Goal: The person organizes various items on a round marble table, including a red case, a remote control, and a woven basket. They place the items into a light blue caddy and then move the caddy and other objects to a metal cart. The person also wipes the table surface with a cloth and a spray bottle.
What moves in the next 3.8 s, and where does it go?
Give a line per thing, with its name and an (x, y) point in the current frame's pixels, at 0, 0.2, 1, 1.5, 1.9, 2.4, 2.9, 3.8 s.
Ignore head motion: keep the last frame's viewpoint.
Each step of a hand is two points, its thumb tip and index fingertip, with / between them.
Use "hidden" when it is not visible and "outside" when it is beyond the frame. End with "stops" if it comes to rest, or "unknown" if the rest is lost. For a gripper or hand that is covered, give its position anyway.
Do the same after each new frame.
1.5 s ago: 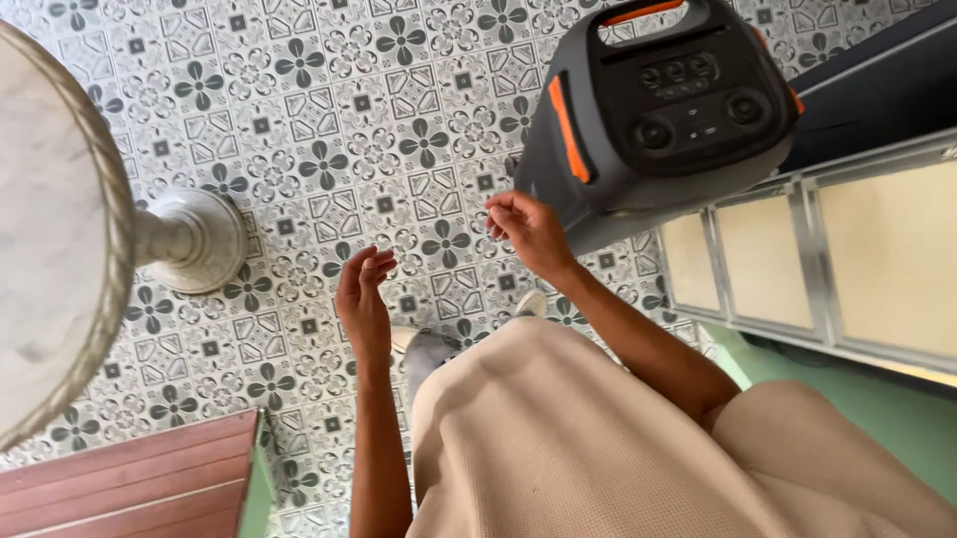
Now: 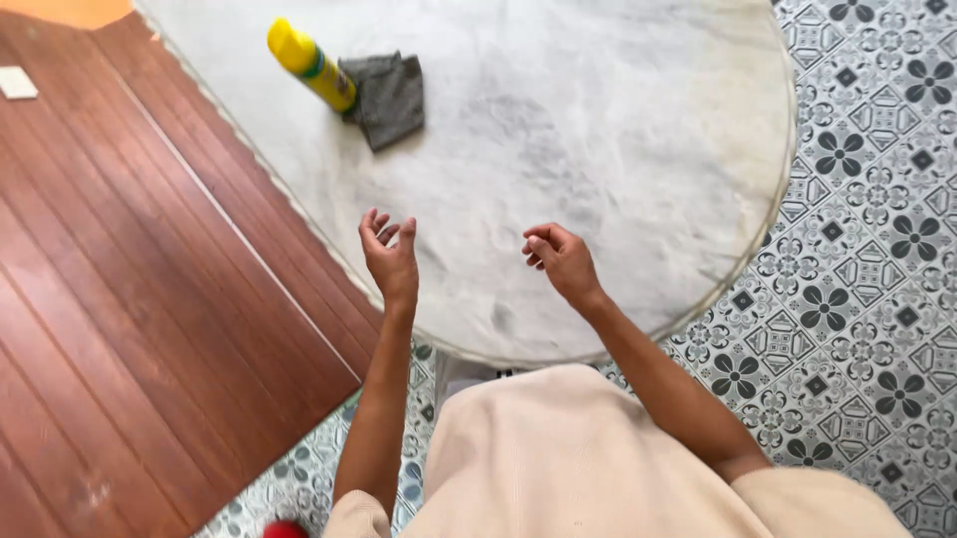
yellow spray can: (316, 69) (316, 69) (680, 312) outside outside outside outside hidden
left hand: (412, 220)/(372, 209) (412, 151)/(358, 150) (640, 329)/(625, 276) outside outside outside outside outside
right hand: (531, 241)/(523, 237) (533, 200)/(527, 197) (688, 354)/(693, 336) outside outside outside outside outside

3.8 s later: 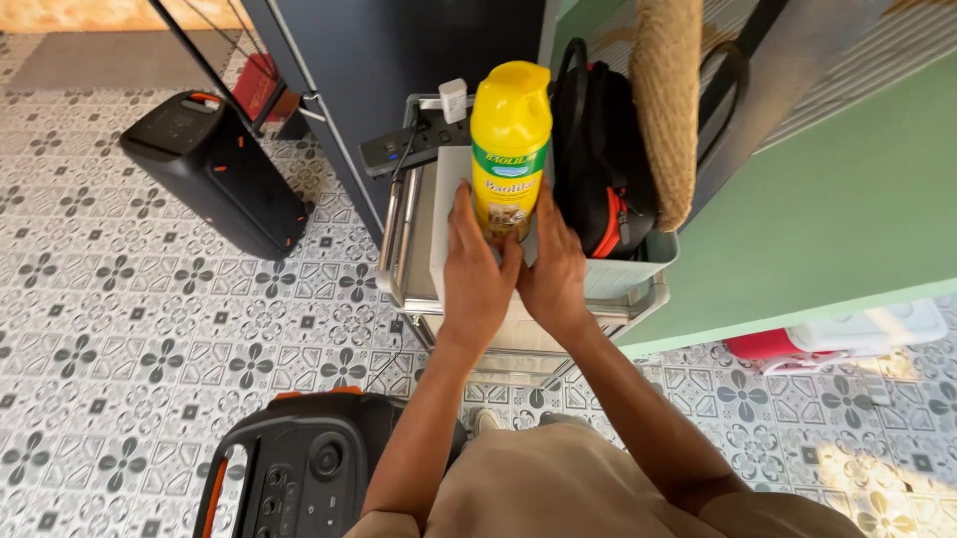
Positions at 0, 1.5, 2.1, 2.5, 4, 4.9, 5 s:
left hand: (513, 236)/(465, 184) outside outside outside outside outside outside
right hand: (510, 231)/(544, 181) outside outside outside outside outside outside

